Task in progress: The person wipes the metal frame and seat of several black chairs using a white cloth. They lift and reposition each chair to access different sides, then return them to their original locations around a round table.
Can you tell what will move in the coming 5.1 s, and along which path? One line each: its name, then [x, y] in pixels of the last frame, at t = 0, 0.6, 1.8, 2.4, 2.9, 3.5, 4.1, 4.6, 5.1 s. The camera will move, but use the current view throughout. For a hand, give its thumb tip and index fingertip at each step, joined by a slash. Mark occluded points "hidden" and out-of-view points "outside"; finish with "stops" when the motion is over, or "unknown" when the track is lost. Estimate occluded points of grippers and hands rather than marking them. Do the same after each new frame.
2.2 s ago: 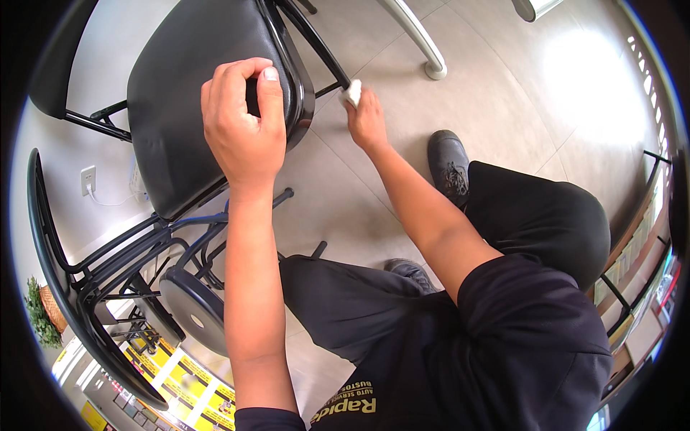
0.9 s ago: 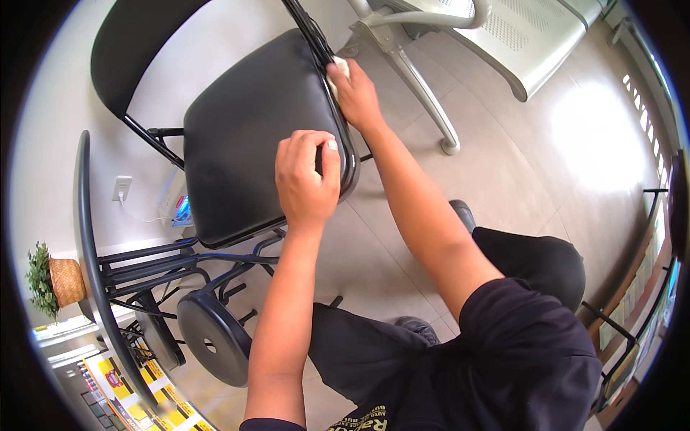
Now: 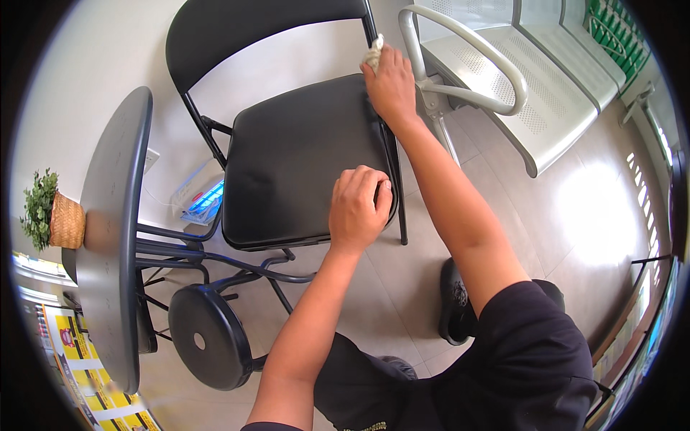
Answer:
white cloth: [374, 53] [411, 103] [414, 148] [403, 149] [447, 251] [312, 278] [347, 258] [251, 191] [273, 203]
black folding chair: [302, 145] [303, 139] [300, 159] [310, 164] [299, 139] [299, 139] [307, 131] [328, 119] [326, 119]
left hand: [384, 183]/[382, 182] [386, 180]/[385, 180] [381, 179]/[380, 181] [370, 175]/[371, 166] [365, 225]/[368, 223] [304, 257]/[305, 266] [324, 243]/[337, 251] [258, 180]/[239, 201] [280, 197]/[274, 209]
right hand: [363, 68]/[382, 45] [404, 106]/[416, 106] [417, 148]/[416, 141] [396, 152]/[402, 162] [446, 235]/[448, 249] outside [204, 21]/[216, 3] [208, 19]/outside [202, 23]/[209, 3]

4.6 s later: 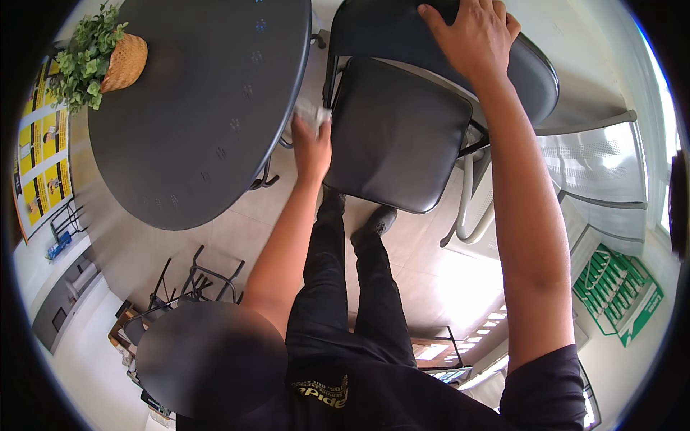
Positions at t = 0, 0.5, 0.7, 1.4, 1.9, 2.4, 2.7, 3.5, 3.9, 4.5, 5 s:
white cloth: [316, 116] [317, 103] [305, 82] [313, 95] [266, 175] [278, 193] [285, 202] [334, 280] [343, 313] [333, 254] [318, 245]
black folding chair: [401, 121] [399, 124] [397, 121] [399, 130] [386, 212] [362, 273] [356, 272] [365, 274] [363, 273] [350, 263] [348, 259]
left hand: [328, 120]/[301, 109] [325, 107]/[313, 106] [310, 92]/[301, 75] [321, 105]/[310, 83] [265, 177]/[261, 166] [297, 248]/[301, 218] [294, 216]/[282, 200] [333, 284]/[326, 273] [339, 309]/[340, 299] [357, 301]/[359, 301] [348, 306]/[349, 303]
right hand: [431, 6]/outside [422, 6]/outside [427, 6]/outside [429, 45]/[456, 20] [361, 307]/[375, 299] [332, 377]/[325, 365] [327, 379]/[318, 368] [325, 372]/[319, 366] [337, 317]/[341, 296] [335, 255]/[342, 243] [321, 245]/[318, 242]

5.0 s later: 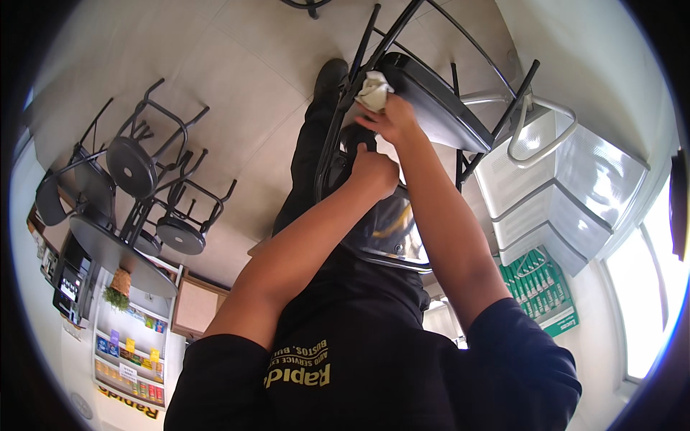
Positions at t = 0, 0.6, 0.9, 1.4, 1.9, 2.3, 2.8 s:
white cloth: [374, 91] [346, 94] [369, 80] [417, 86] [442, 64] [402, 50] [435, 50]
black folding chair: [431, 116] [432, 122] [438, 120] [448, 121] [425, 115] [415, 111] [422, 113]
left hand: [387, 178]/[383, 176] [372, 190]/[368, 174] [382, 192]/[386, 172] [403, 182]/[397, 181] [400, 175]/[398, 181] [397, 170]/[396, 175] [403, 168]/[401, 168]
right hand: [383, 91]/[375, 88] [351, 82]/[346, 75] [376, 77]/[369, 67] [422, 89]/[422, 78] [457, 56]/[466, 49] [407, 57]/[412, 38] [434, 59]/[441, 41]

